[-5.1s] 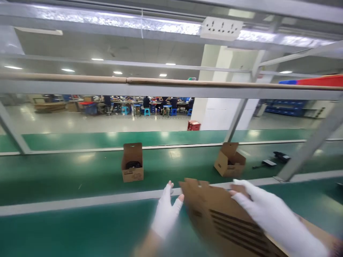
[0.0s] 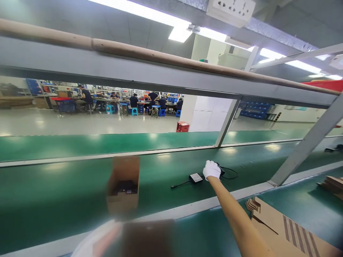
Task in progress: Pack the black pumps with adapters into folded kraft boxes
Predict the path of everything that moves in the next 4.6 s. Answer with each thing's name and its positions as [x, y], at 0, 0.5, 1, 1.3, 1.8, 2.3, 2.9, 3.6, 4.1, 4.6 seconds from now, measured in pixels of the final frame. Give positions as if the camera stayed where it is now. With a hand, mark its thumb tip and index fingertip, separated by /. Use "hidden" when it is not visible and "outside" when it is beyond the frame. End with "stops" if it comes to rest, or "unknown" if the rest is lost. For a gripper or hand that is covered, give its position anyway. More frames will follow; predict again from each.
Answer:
folding kraft cardboard box: hidden hidden [146, 256] [146, 256] [146, 256] [146, 256] [146, 256] outside outside outside
black pump with cord and adapter: [215, 169] [213, 171] hidden hidden hidden hidden hidden outside outside outside
right hand: [202, 170]/[206, 166] [211, 176]/[212, 177] unknown

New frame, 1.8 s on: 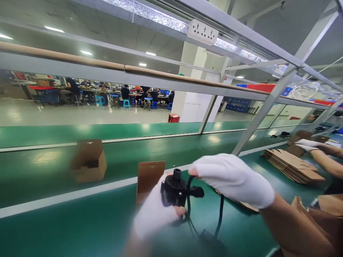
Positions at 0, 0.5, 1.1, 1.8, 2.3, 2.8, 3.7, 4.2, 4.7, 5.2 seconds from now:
folding kraft cardboard box: [150, 186] [150, 186] [150, 186] [159, 191] [159, 193] [159, 190] [166, 194] [162, 193] [153, 186] [143, 153]
black pump with cord and adapter: [176, 191] [181, 205] [159, 182] [151, 195] [151, 197] [155, 193] [161, 185] [158, 194] [155, 186] [147, 152]
left hand: [187, 208]/[180, 178] [185, 227]/[192, 195] [170, 193]/[156, 166] [143, 187]/[148, 179] [145, 188]/[149, 177] [168, 188]/[166, 181] [171, 203]/[165, 194] [157, 216]/[161, 217] [154, 208]/[160, 203] [145, 161]/[145, 157]
right hand: [200, 177]/[188, 176] [184, 182]/[171, 180] [168, 184]/[161, 165] [149, 193]/[151, 190] [152, 199]/[152, 195] [192, 226]/[189, 223] [170, 193]/[165, 188] [171, 202]/[166, 198] [154, 193]/[149, 188] [198, 170]/[195, 168]

